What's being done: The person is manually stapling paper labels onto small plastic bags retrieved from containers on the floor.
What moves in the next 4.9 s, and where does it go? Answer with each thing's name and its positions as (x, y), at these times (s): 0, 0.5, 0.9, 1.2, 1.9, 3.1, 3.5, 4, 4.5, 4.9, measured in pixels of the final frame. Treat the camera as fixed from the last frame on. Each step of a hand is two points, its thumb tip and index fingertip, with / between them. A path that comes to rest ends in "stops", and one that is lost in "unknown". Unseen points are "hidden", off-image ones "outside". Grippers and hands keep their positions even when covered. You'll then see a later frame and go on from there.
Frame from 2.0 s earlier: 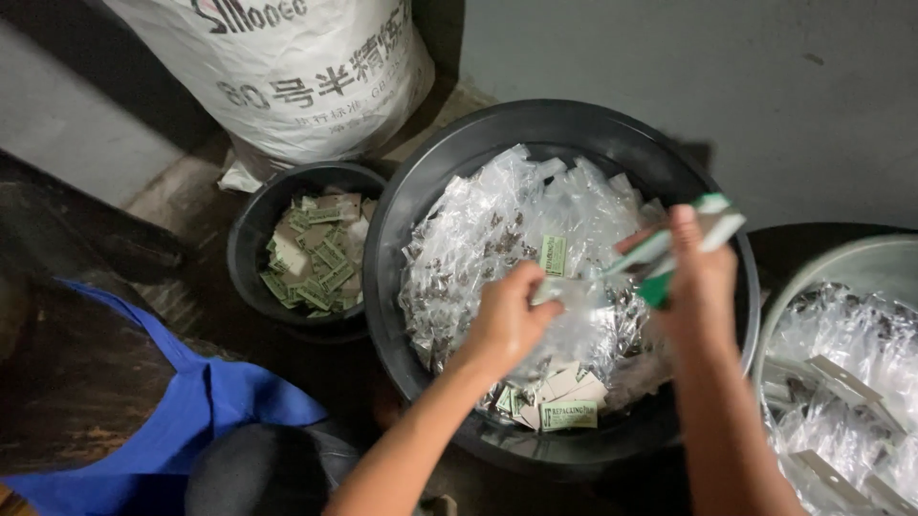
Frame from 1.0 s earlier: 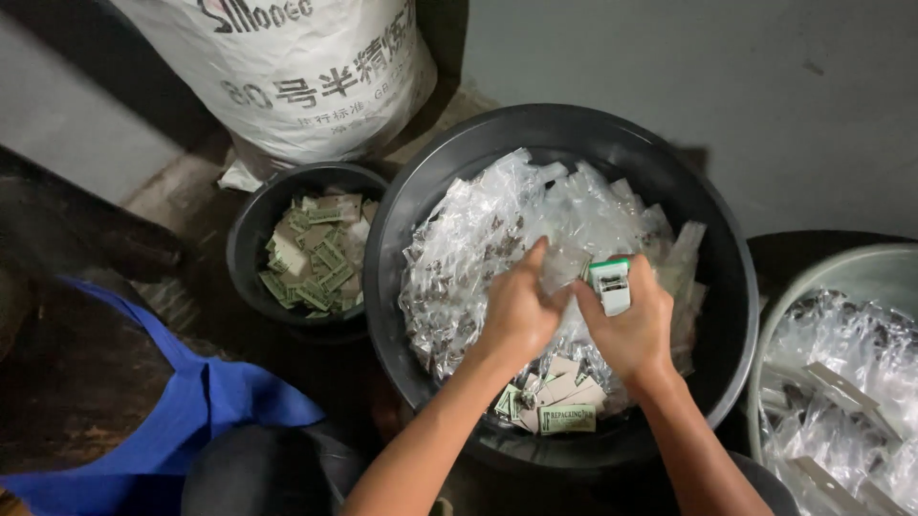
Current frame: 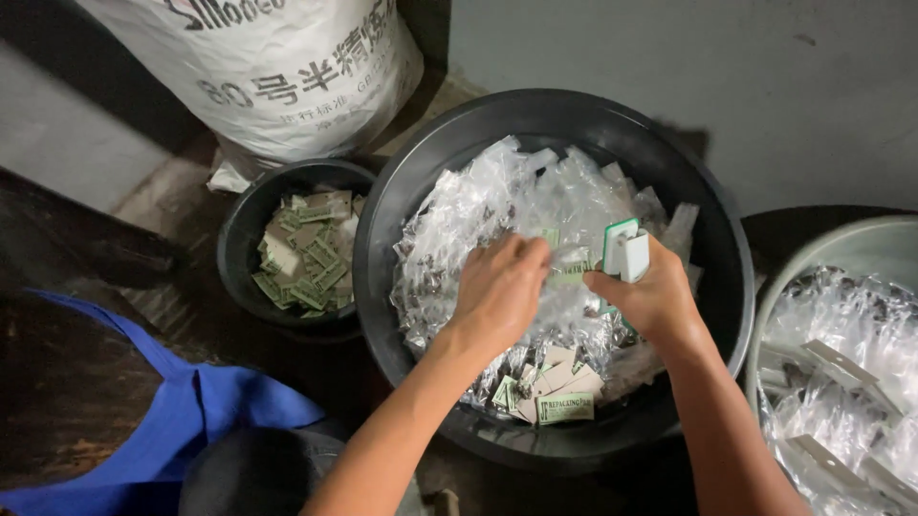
green and white stapler: (624, 255) (631, 263) (624, 269) outside (769, 391) (845, 306) (677, 220) (786, 237) (733, 237) (729, 245)
labeled bunch of clear plastic bags: (568, 287) (563, 291) (576, 332) (747, 306) (841, 387) hidden hidden hidden hidden hidden
green paper label: (549, 238) (549, 238) (549, 238) (549, 238) (549, 238) (543, 259) (596, 221) (709, 213) (640, 244) (613, 231)
bunch of small clear plastic bags: hidden hidden hidden hidden hidden hidden hidden (562, 279) (587, 223) (606, 236)
left hand: (545, 279)/(543, 276) (575, 313)/(578, 254) (590, 340)/(589, 321) (536, 402)/(544, 393) (487, 368)/(491, 356) (530, 248)/(530, 248) (574, 219)/(569, 218) (606, 282)/(573, 286) (576, 216)/(579, 197) (609, 279)/(572, 242)
right hand: (587, 282)/(608, 266) (584, 277)/(598, 267) (596, 307)/(612, 272) (867, 236)/(888, 251) (751, 398)/(779, 398) (765, 295)/(783, 302) (629, 232)/(651, 218) (732, 230)/(754, 220) (671, 248)/(697, 234) (657, 242)/(679, 236)

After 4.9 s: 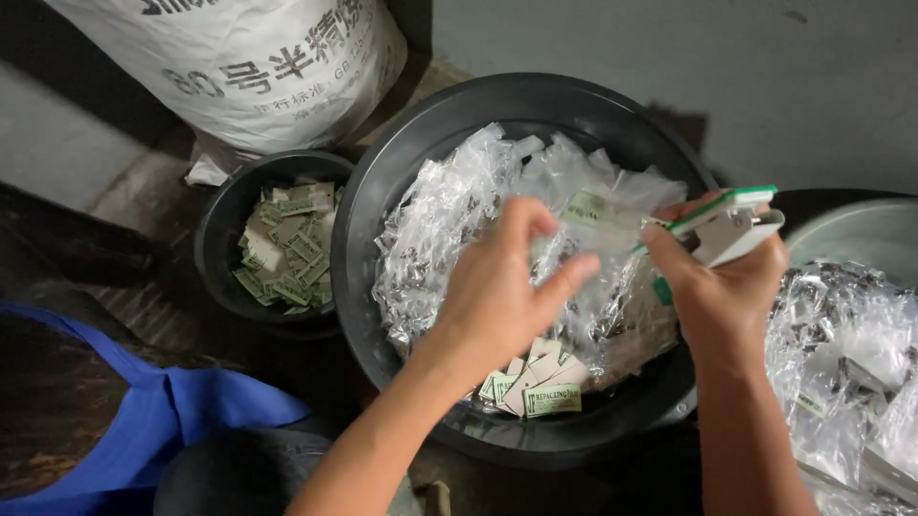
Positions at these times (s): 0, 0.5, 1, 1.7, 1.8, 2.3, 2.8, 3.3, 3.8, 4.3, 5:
green and white stapler: (721, 229) (712, 235) (740, 218) (675, 208) (700, 204) (747, 212) (714, 213) (655, 235) (692, 241) (707, 234) (679, 214)
green paper label: (602, 216) (590, 228) (614, 251) (569, 256) (549, 251) (652, 198) (623, 221) (571, 238) (606, 248) (588, 238) (579, 257)
bunch of small clear plastic bags: (595, 222) (595, 267) (608, 280) (571, 287) (551, 282) (641, 234) (615, 253) (578, 257) (597, 280) (582, 276) (573, 295)
small clear plastic bag: hidden hidden hidden hidden hidden (500, 265) (514, 247) (570, 206) (597, 280) (582, 276) hidden
left hand: (597, 267)/(559, 229) (611, 280)/(622, 241) (590, 272)/(593, 264) (574, 279)/(564, 260) (558, 266)/(548, 252) (517, 254)/(510, 265) (515, 241)/(513, 258) (576, 261)/(554, 240) (570, 271)/(601, 256) (567, 260)/(564, 236) (571, 273)/(566, 257)
right hand: (648, 228)/(670, 220) (641, 246)/(671, 223) (708, 197)/(733, 162) (670, 181)/(662, 202) (659, 200)/(666, 200) (691, 209)/(727, 188) (658, 225)/(694, 202) (599, 240)/(631, 224) (621, 250)/(651, 237) (651, 222)/(679, 212) (643, 205)/(654, 201)

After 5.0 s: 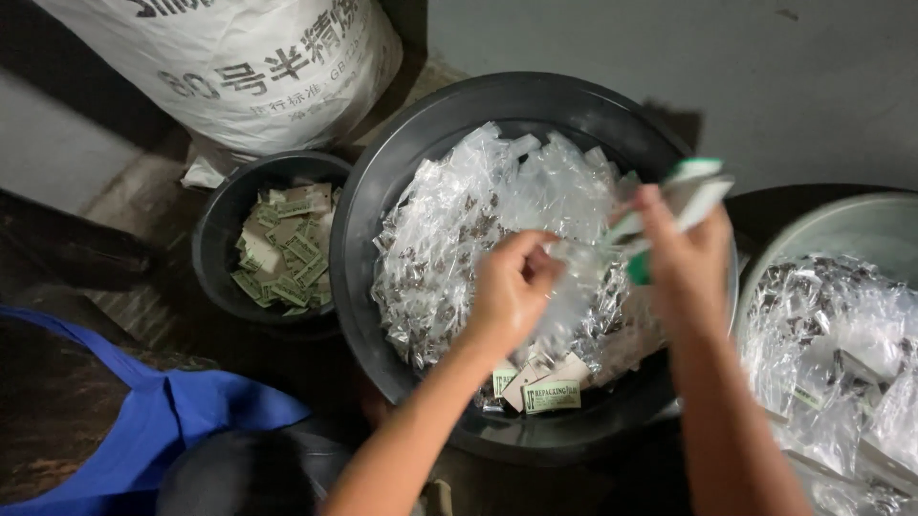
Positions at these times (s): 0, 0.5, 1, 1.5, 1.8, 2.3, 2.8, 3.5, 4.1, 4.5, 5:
green and white stapler: (674, 209) (814, 208) (861, 229) (695, 221) (703, 230) (702, 236) (690, 230) (664, 206) (651, 226) (659, 214) (660, 214)
green paper label: (577, 254) (715, 172) (790, 161) (629, 209) hidden hidden hidden (585, 250) (574, 256) (589, 263) (588, 265)
bunch of small clear plastic bags: (571, 291) (670, 209) (717, 199) (599, 231) (626, 249) (600, 266) (585, 276) (585, 291) (568, 297) (587, 303) (588, 298)
small clear plastic bag: hidden hidden (593, 291) (605, 110) (637, 183) (595, 253) (585, 276) hidden hidden hidden hidden
left hand: (568, 270)/(563, 254) (610, 288)/(608, 306) (593, 284)/(580, 293) (570, 164)/(564, 153) (625, 266)/(612, 231) (617, 243)/(630, 241) (579, 249)/(592, 230) (594, 270)/(582, 256) (568, 276)/(558, 264) (587, 283)/(577, 273) (604, 286)/(599, 260)
right hand: (638, 201)/(650, 197) (745, 201)/(779, 178) (819, 198)/(843, 219) (640, 228)/(670, 210) (639, 227)/(679, 208) (629, 244)/(671, 223) (628, 223)/(662, 222) (641, 188)/(650, 214) (622, 203)/(629, 219) (635, 189)/(640, 215) (628, 192)/(640, 212)

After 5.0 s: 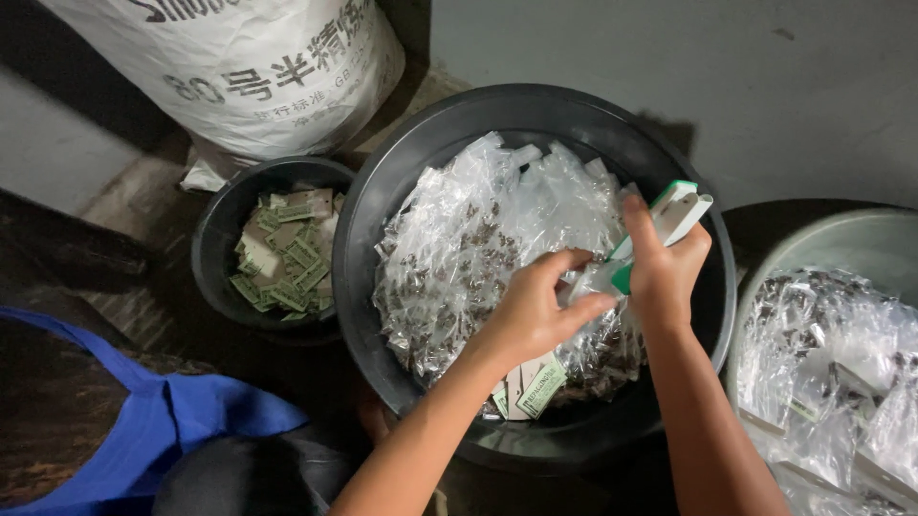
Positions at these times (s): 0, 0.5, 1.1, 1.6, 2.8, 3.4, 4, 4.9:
green and white stapler: (663, 226) (675, 219) (640, 226) (621, 246) (619, 248) (610, 247) (609, 254) (775, 248)
green paper label: (591, 275) hidden hidden (556, 245) (550, 257) (561, 268) (546, 277) (701, 268)
bunch of small clear plastic bags: (591, 308) (569, 283) (588, 308) (553, 267) (533, 198) (552, 285) (546, 275) (642, 315)
left hand: (607, 296)/(603, 270) (553, 275)/(554, 263) (598, 297)/(593, 286) (541, 252)/(514, 238) (505, 187)/(487, 151) (537, 232)/(537, 219) (551, 266)/(491, 165) (534, 408)/(541, 378)
right hand: (631, 203)/(643, 224) (660, 191)/(662, 205) (615, 200)/(621, 234) (591, 269)/(607, 247) (577, 266)/(602, 258) (573, 269)/(591, 258) (573, 268)/(585, 261) (732, 268)/(772, 252)

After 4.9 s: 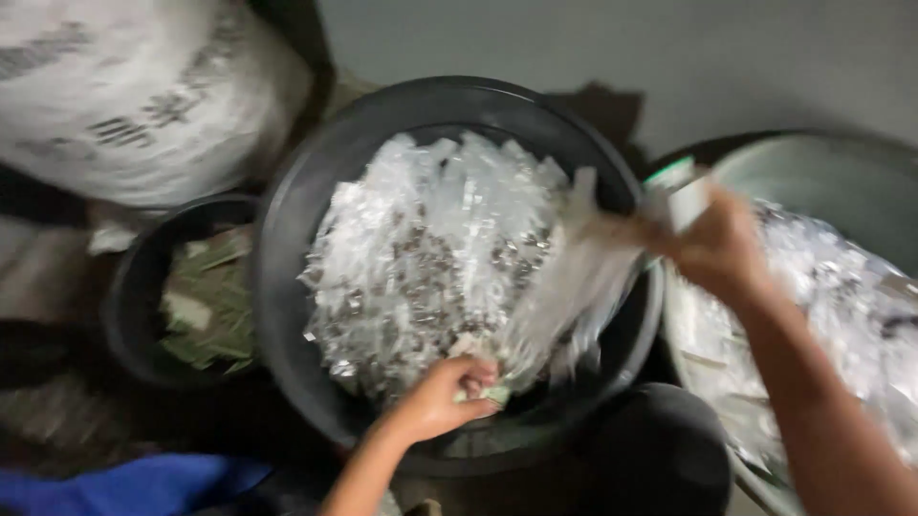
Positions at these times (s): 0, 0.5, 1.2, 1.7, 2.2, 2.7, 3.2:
green and white stapler: (677, 196) (849, 204) (697, 239) (634, 157) (701, 183) (655, 168) (586, 213)
bunch of small clear plastic bags: (574, 287) (844, 128) hidden hidden hidden hidden hidden
green paper label: hidden (503, 374) (511, 360) (557, 153) (630, 156) (571, 166) (497, 222)
small clear plastic bag: hidden hidden hidden hidden (483, 158) (516, 107) (499, 239)
left hand: (491, 402)/(494, 369) (447, 384)/(448, 366) (509, 339)/(497, 348) (508, 165)/(508, 159) (521, 164)/(491, 158) (501, 132)/(506, 126) (517, 220)/(494, 170)
right hand: (644, 224)/(676, 200) (821, 218)/(867, 193) (648, 251)/(668, 241) (577, 171)/(600, 158) (649, 167)/(688, 155) (598, 178)/(637, 162) (536, 230)/(559, 207)

